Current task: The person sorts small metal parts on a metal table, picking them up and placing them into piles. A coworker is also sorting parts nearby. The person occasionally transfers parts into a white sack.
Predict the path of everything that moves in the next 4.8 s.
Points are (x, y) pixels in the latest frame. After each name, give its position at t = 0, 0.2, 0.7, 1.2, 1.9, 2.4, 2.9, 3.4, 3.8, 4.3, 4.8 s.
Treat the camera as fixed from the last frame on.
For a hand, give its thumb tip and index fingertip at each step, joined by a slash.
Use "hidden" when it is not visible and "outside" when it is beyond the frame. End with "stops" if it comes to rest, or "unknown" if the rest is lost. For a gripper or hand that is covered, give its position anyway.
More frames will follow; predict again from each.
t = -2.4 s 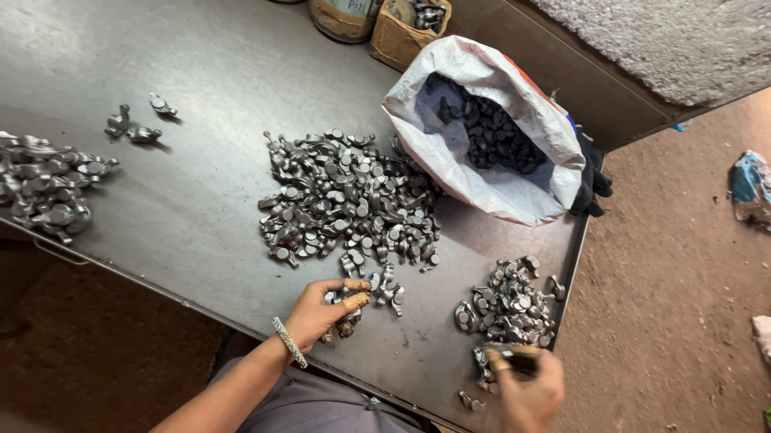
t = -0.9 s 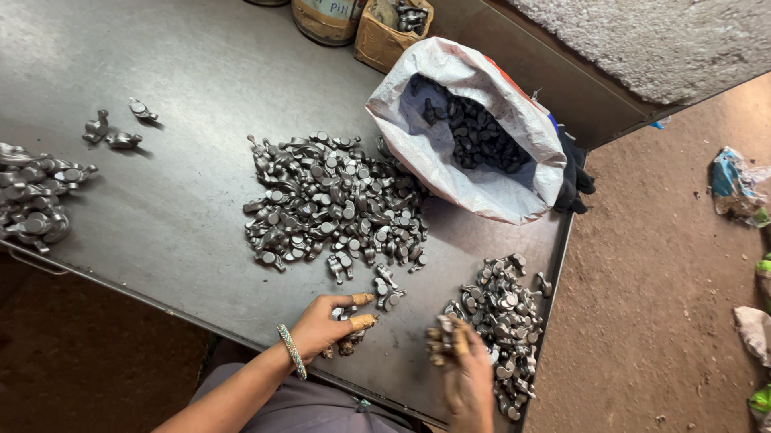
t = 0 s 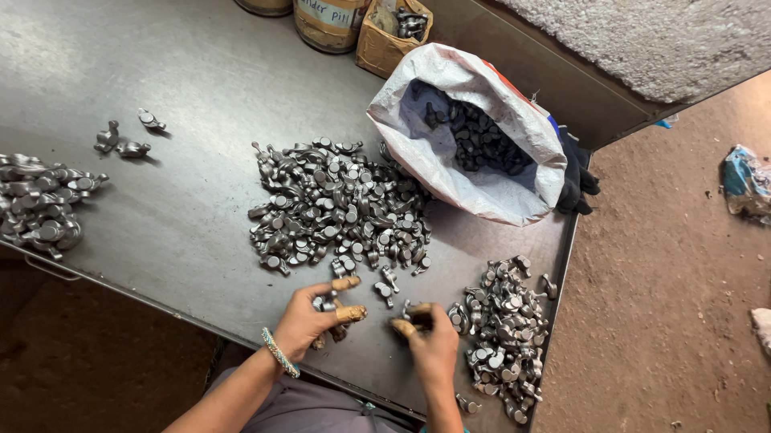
handful of small metal parts: (326, 313) (321, 296) (341, 308) (339, 312) (336, 304) (358, 323) (365, 332) (371, 354) stops
small metal rocker arm: (408, 312) (425, 331) (435, 341) (471, 339) hidden hidden hidden hidden hidden hidden hidden
small metal rocker arm: (383, 291) (383, 291) (383, 291) (383, 291) (386, 291) (406, 325) (401, 332) (405, 339) (404, 345) (405, 340) (404, 339)
left hand: (361, 310)/(361, 280) (354, 303)/(338, 262) (372, 322)/(362, 285) (372, 326)/(369, 280) (371, 320)/(359, 262) (391, 339)/(380, 320) (392, 327)/(386, 329) (393, 329)/(398, 334) (394, 326)/(405, 341) (394, 325)/(401, 343) (390, 319)/(395, 343)
right hand: (398, 323)/(414, 309) (431, 334)/(434, 313) (439, 347)/(442, 322) (472, 348)/(476, 328) (385, 307)/(384, 284) (421, 330)/(423, 319) (417, 335)/(415, 322) (421, 333)/(415, 321) (423, 325)/(415, 325) (420, 350)/(424, 325) (423, 338)/(419, 324)

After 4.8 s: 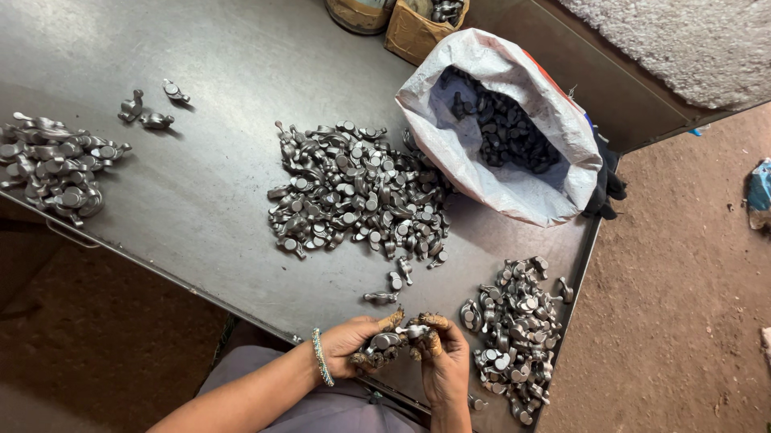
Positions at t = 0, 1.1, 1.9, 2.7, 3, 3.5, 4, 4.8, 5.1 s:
handful of small metal parts: (382, 345) (383, 353) (436, 201) hidden hidden hidden hidden hidden hidden
small metal rocker arm: (381, 297) (381, 297) (377, 303) (400, 316) (406, 328) (529, 345) hidden hidden hidden
small metal rocker arm: (395, 280) (395, 280) (395, 280) (395, 280) (395, 280) (395, 280) (409, 287) (418, 322) (412, 326)
left hand: (401, 310)/(405, 334) (404, 321)/(412, 333) (439, 158)/(460, 173) (395, 304)/(394, 295) (395, 312)/(393, 303) (298, 279)/(287, 187) (317, 283)/(305, 212) (392, 329)/(393, 282) (402, 330)/(399, 314)
right hand: (432, 331)/(429, 317) (435, 334)/(431, 316) (381, 317)/(386, 294) (399, 328)/(421, 312) (413, 338)/(429, 321) (511, 334)/(529, 329) (392, 293)/(411, 275) (432, 325)/(436, 314) (426, 325)/(428, 314)

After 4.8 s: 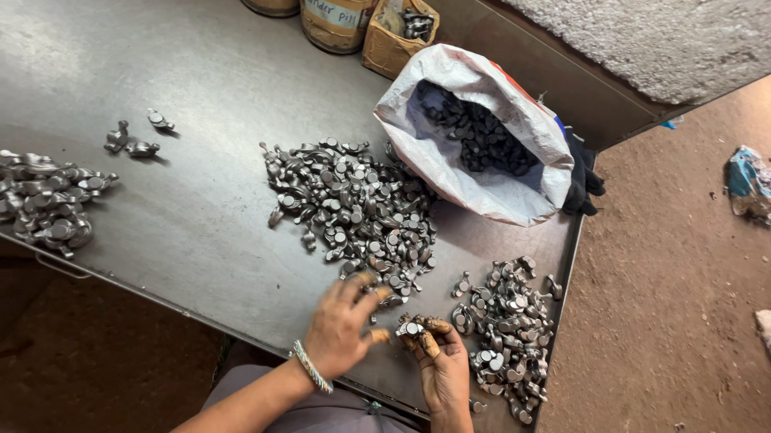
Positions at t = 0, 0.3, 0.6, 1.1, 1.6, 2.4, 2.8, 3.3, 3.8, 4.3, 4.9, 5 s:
small metal rocker arm: (411, 328) (405, 332) (405, 337) (537, 347) hidden hidden hidden hidden hidden hidden hidden hidden
small metal rocker arm: (461, 285) (461, 285) (461, 285) (461, 285) (463, 290) (406, 331) (404, 347) (540, 350) hidden hidden hidden hidden
small metal rocker arm: hidden hidden hidden hidden hidden hidden hidden hidden (370, 318) (396, 325) (405, 334) (405, 334)
left hand: (388, 338)/(385, 291) (397, 338)/(393, 323) (396, 339)/(394, 328) (377, 314)/(385, 294) (386, 302)/(382, 292) (393, 333)/(394, 328) (396, 340)/(392, 342) (388, 313)/(395, 292) (375, 305)/(382, 295) (384, 318)/(388, 316) (396, 324)/(400, 332) (396, 324)/(399, 333)
right hand: (427, 332)/(431, 320) (422, 332)/(424, 321) (418, 339)/(415, 327) (524, 338)/(542, 338) (453, 297)/(457, 287) (419, 337)/(427, 319) (423, 350)/(419, 337) (529, 336)/(547, 340) (417, 337)/(437, 314) (410, 336)/(417, 320) (423, 330)/(417, 317) (423, 331)/(417, 317)

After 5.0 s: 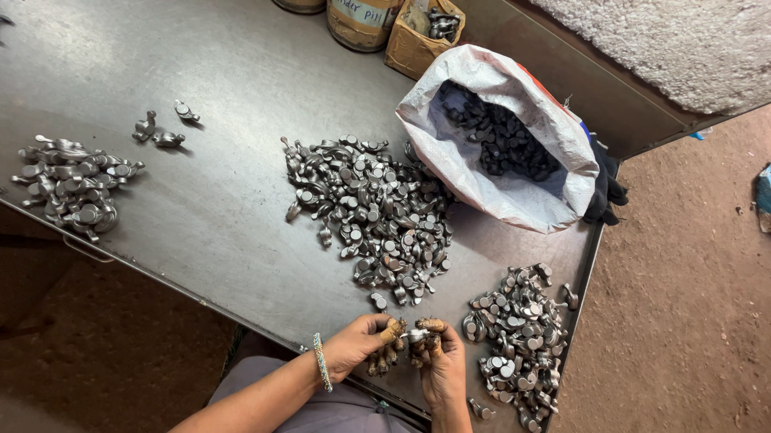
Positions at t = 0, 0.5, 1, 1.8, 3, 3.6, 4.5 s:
small metal rocker arm: (416, 336) (486, 333) (551, 357) hidden hidden hidden hidden
small metal rocker arm: hidden hidden (380, 280) (409, 325) (556, 341) hidden hidden
left hand: (407, 325)/(410, 334) (392, 316)/(379, 304) (375, 278)/(373, 269) (398, 310)/(401, 314) (375, 313)/(375, 278) (366, 315)/(371, 273) (357, 305)/(362, 286)
right hand: (433, 333)/(428, 319) (489, 339)/(502, 332) (537, 346)/(556, 349) (426, 339)/(432, 325) (541, 329)/(558, 331) (393, 315)/(405, 291) (375, 321)/(382, 303)

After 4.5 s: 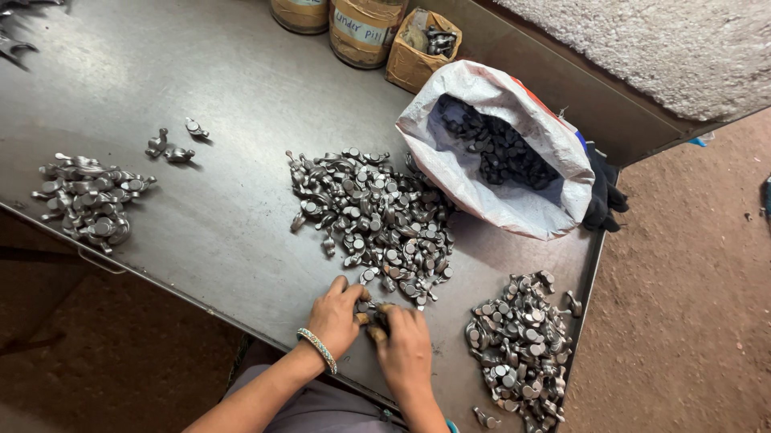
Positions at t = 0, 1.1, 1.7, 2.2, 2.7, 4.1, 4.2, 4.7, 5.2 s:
small metal rocker arm: (375, 315) (416, 342) (519, 344) hidden hidden hidden hidden hidden hidden
small metal rocker arm: hidden hidden hidden (436, 317) (436, 343) (414, 335) (413, 336) (555, 358) hidden
few small metal parts: hidden hidden hidden hidden hidden hidden hidden (383, 316) (377, 300)
left hand: (361, 314)/(366, 295) (405, 339)/(401, 328) (386, 335)/(389, 284) (381, 331)/(391, 284) (390, 334)/(390, 298) (408, 340)/(406, 324) (408, 340)/(407, 324) (397, 337)/(397, 299) (392, 313)/(392, 284)
right hand: (379, 331)/(386, 312) (429, 343)/(423, 331) (494, 331)/(514, 325) (431, 323)/(449, 309) (444, 352)/(449, 332) (440, 340)/(436, 332) (441, 340)/(435, 333) (538, 344)/(548, 344) (444, 316)/(454, 303)

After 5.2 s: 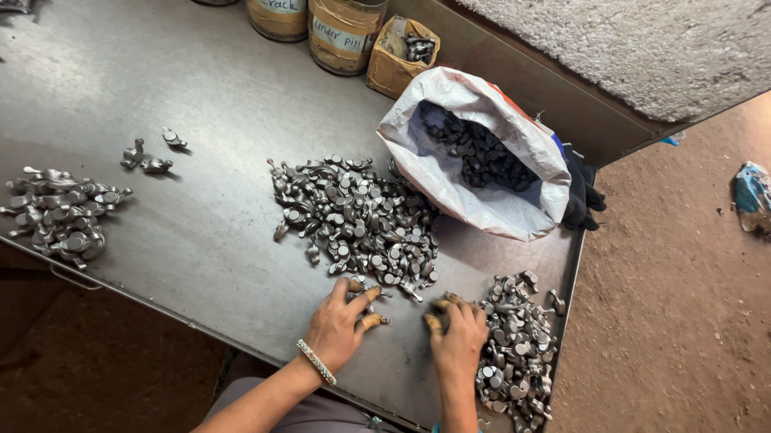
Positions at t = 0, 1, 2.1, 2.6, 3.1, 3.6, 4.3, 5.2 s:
small metal rocker arm: (441, 313) (398, 323) (406, 342) (407, 350) (386, 341) (378, 336) hidden hidden
few small metal parts: (364, 307) (372, 319) (378, 353) (377, 352) (364, 340) (358, 334) (363, 339) (363, 340)
small metal rocker arm: hidden hidden (395, 324) (395, 324) (395, 324) (395, 324) (395, 324) (402, 339)
left hand: (379, 318)/(379, 289) (363, 302)/(367, 294) (392, 324)/(390, 327) (401, 365)/(399, 328) (400, 351)/(388, 324) (396, 342)/(382, 320) (364, 301)/(377, 315) (391, 351)/(387, 335)
right hand: (432, 320)/(441, 306) (395, 344)/(406, 318) (422, 337)/(415, 326) (421, 340)/(413, 328) (420, 339)/(418, 329) (409, 348)/(412, 336) (418, 344)/(423, 330) (410, 343)/(418, 325)

